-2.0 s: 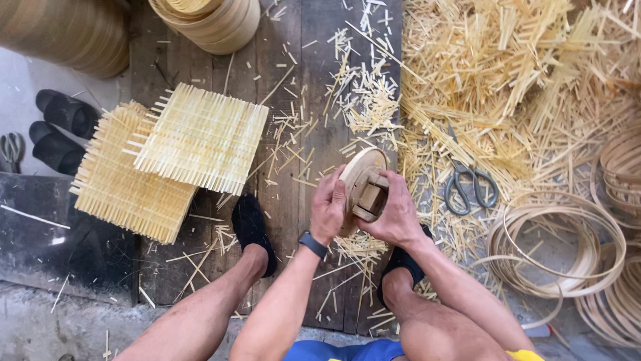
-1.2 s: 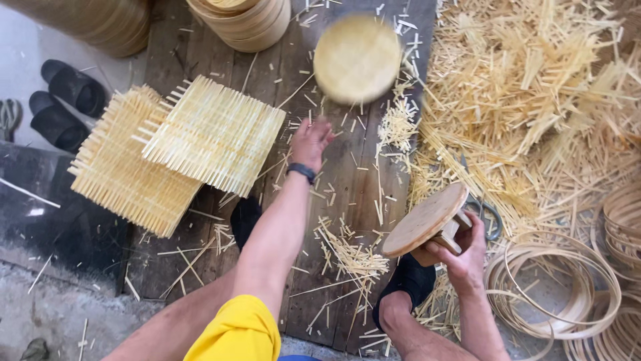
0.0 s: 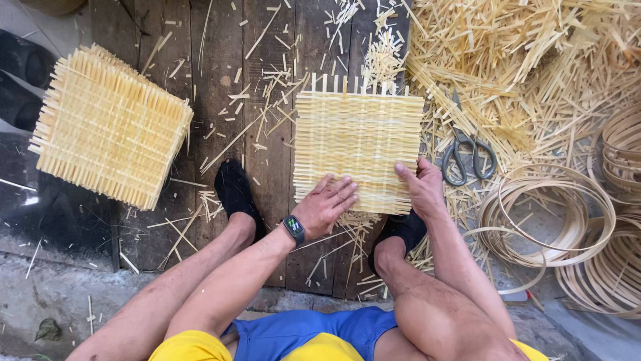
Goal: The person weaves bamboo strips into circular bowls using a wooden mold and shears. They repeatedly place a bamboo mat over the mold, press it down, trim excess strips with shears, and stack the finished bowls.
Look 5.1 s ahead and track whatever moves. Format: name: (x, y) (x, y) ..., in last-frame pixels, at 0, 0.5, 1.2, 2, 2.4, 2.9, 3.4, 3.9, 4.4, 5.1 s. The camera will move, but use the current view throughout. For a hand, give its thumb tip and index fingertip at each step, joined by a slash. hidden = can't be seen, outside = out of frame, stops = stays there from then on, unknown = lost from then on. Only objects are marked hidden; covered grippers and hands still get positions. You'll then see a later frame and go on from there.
thin bamboo hoop: hidden hidden (590, 239) (406, 251) (355, 135) (345, 176) (347, 153) (347, 151) (346, 154) (359, 156)
left hand: (340, 214)/(360, 194) (307, 155)/(301, 145) (310, 129)/(283, 105) (330, 135)/(324, 185) (266, 118)/(285, 131) (298, 116)/(295, 134) (300, 149)/(297, 139) (301, 152)/(298, 143) (304, 155)/(299, 148) (351, 103)/(355, 97)
right hand: (405, 162)/(401, 154) (391, 167)/(398, 165) (555, 243)/(561, 242) (343, 169)/(366, 165) (460, 123)/(422, 125) (406, 134)/(394, 156) (390, 153)/(398, 139) (393, 149)/(400, 143) (390, 154)/(398, 147) (326, 195)/(326, 156)

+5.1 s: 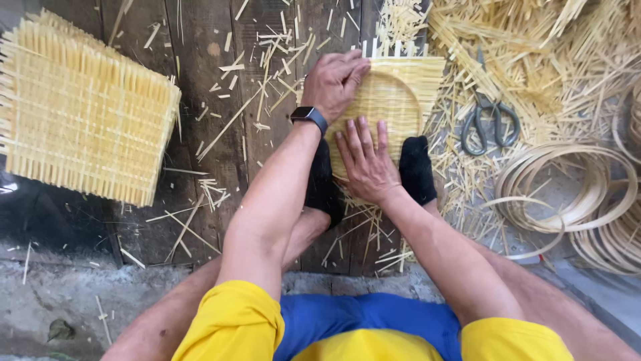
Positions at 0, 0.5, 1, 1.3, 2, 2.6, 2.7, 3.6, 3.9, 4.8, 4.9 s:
round wooden mold with handle: hidden hidden hidden hidden (345, 143) (358, 141) (362, 144) (371, 147) stops
woven bamboo mat: (379, 115) (377, 107) (364, 126) (363, 126) (347, 154) (361, 144) (363, 145) (372, 149) stops
thin bamboo hoop: (375, 124) (371, 114) (363, 126) (361, 127) (342, 148) (358, 143) (361, 145) (369, 149) stops
metal shears: (487, 108) (487, 108) (487, 108) (487, 108) (460, 125) (454, 188) (455, 182) (436, 131) (425, 127) (429, 127) (435, 132)
left hand: (365, 64)/(367, 56) (361, 65)/(362, 61) (362, 60)/(351, 76) (359, 59)/(348, 76) (311, 179)/(325, 174) (378, 168)/(373, 142) (383, 169)/(378, 144) (370, 179)/(385, 119) (381, 186)/(398, 120) (377, 172)/(389, 121) (390, 169)/(369, 122)
right hand: (338, 169)/(339, 126) (344, 157)/(337, 125) (382, 56)/(384, 80) (407, 73)/(406, 81) (459, 156)/(488, 136) (446, 201)/(457, 208) (446, 195)/(463, 198) (455, 135)/(466, 132) (454, 137)/(467, 130) (452, 141)/(461, 141) (453, 149)/(468, 146)

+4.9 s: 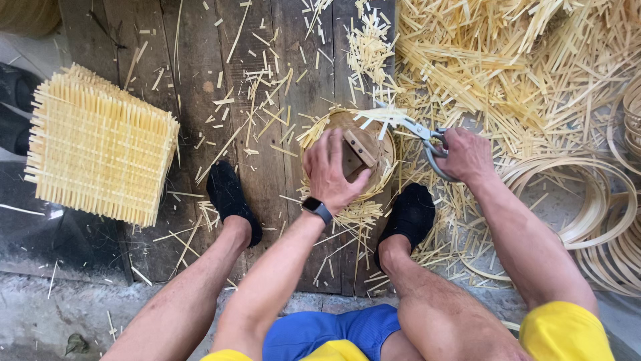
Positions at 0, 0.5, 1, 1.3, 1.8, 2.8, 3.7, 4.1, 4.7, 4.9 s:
round wooden mold with handle: (351, 153) (345, 163) (344, 163) (343, 163) (343, 157) (346, 160) (340, 170) (355, 171) stops
woven bamboo mat: (349, 154) (343, 163) (343, 163) (341, 163) (341, 157) (344, 160) (342, 168) (357, 168) stops
thin bamboo hoop: (349, 154) (343, 163) (343, 163) (341, 163) (341, 157) (344, 160) (342, 168) (357, 168) stops
metal shears: (423, 134) (410, 139) (412, 139) (404, 137) (409, 135) (397, 129) (460, 110) (459, 124) stops
left hand: (364, 173)/(338, 129) (369, 181)/(350, 141) (360, 191)/(356, 147) (351, 190)/(363, 146) (361, 176)/(349, 131) (344, 185)/(360, 141) (325, 133)/(306, 117) (362, 123)/(357, 120) (317, 161)/(313, 157) (317, 159)/(313, 155)
right hand: (435, 151)/(451, 147) (428, 146)/(437, 131) (431, 148)/(439, 135) (418, 141)/(431, 132) (420, 140)/(433, 133) (420, 136)/(431, 128) (448, 135)/(475, 128) (391, 155)/(395, 152) (393, 175)/(394, 173) (395, 170)/(394, 171)

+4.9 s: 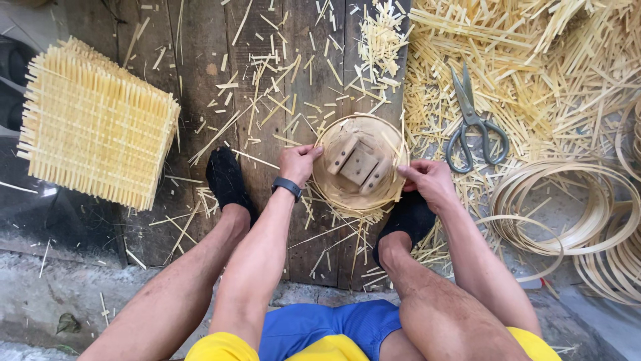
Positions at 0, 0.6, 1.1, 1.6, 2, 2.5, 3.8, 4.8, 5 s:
round wooden mold with handle: (359, 163) (356, 144) (383, 152) (398, 173) (417, 181) (367, 151) (336, 169) hidden hidden
woven bamboo mat: (360, 163) (356, 144) (380, 131) (321, 130) (318, 72) hidden hidden hidden hidden
thin bamboo hoop: (360, 163) (356, 144) (380, 131) (321, 130) (318, 72) hidden hidden hidden hidden
woven bamboo mat: (98, 125) (98, 125) (98, 125) (98, 125) (98, 125) (98, 125) (293, 91) (344, 116) (341, 124)
left hand: (321, 148)/(316, 144) (331, 171)/(332, 165) (365, 145)/(361, 122) (273, 118)/(285, 125) (296, 119)/(301, 111) (325, 134)/(321, 123) (301, 155)/(315, 138) (283, 130)/(272, 110) (253, 119)/(235, 105)
right hand: (401, 165)/(399, 166) (392, 162)/(390, 170) (386, 153)/(374, 139) (433, 175)/(410, 153) (441, 187)/(430, 168) (422, 145)/(397, 137) (434, 141)/(410, 139) (480, 165)/(496, 158) (543, 238)/(547, 221)

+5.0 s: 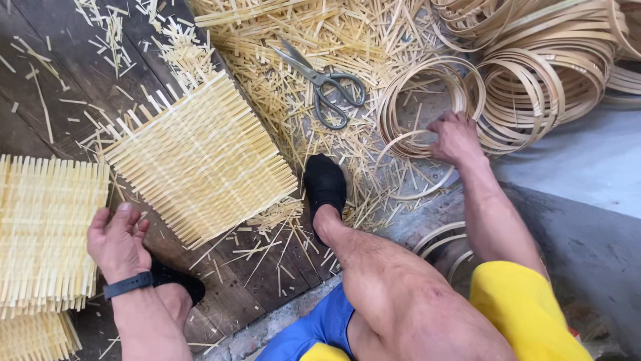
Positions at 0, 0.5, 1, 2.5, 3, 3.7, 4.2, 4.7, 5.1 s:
woven bamboo mat: (200, 160) (200, 160) (200, 160) (200, 160) (200, 160) (211, 169) (217, 151) (224, 161) (200, 152)
thin bamboo hoop: (436, 104) (339, 177) (188, 201) (204, 171) (212, 167) (206, 183) (202, 162) (212, 162) (190, 166)
left hand: (128, 208)/(106, 207) (273, 130)/(273, 101) (98, 169)/(117, 185) (175, 185)/(165, 181) (183, 182)/(175, 183) (178, 163)/(156, 155) (183, 115)/(189, 114) (188, 114)/(198, 122) (208, 167)/(184, 159)
right hand: (435, 143)/(429, 128) (337, 108)/(324, 95) (232, 84)/(253, 118) (257, 135)/(257, 124) (264, 137)/(264, 126) (239, 159)/(244, 129) (225, 207)/(199, 176) (209, 105)/(209, 111) (324, 84)/(330, 68)

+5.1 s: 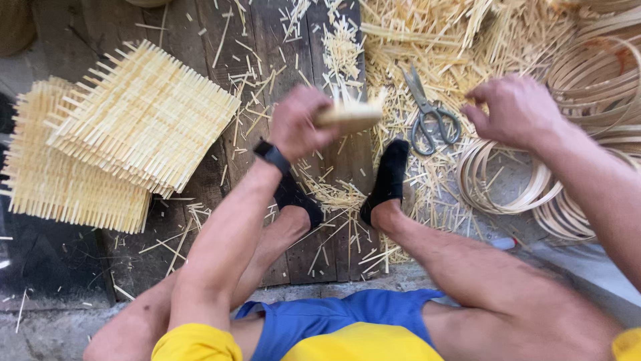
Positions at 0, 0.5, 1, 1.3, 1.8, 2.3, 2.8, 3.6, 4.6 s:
round wooden mold with handle: (346, 118) (326, 144) (345, 138) (345, 141) (345, 145) (346, 145) (349, 148) (346, 152) (348, 156)
metal shears: (428, 111) (433, 123) (427, 149) (396, 137) (405, 135) (396, 129) (394, 128) (402, 131) (386, 130)
woven bamboo mat: (348, 113) (327, 146) (342, 139) (343, 142) (344, 146) (344, 146) (347, 148) (345, 152) (347, 156)
thin bamboo hoop: (348, 117) (325, 145) (342, 139) (343, 142) (344, 146) (344, 146) (348, 148) (345, 152) (347, 156)
left hand: (338, 129)/(327, 113) (318, 173)/(304, 148) (360, 154)/(331, 108) (361, 157)/(336, 112) (354, 171)/(355, 120) (360, 164)/(340, 116) (343, 176)/(358, 124) (365, 163)/(319, 128) (345, 194)/(367, 135)
right hand: (464, 110)/(471, 101) (430, 152)/(451, 135) (420, 167)/(435, 164) (403, 149)/(421, 143) (417, 138)/(425, 136) (403, 142)/(421, 128) (410, 134)/(420, 128) (405, 146)/(428, 125) (403, 138)/(414, 126)

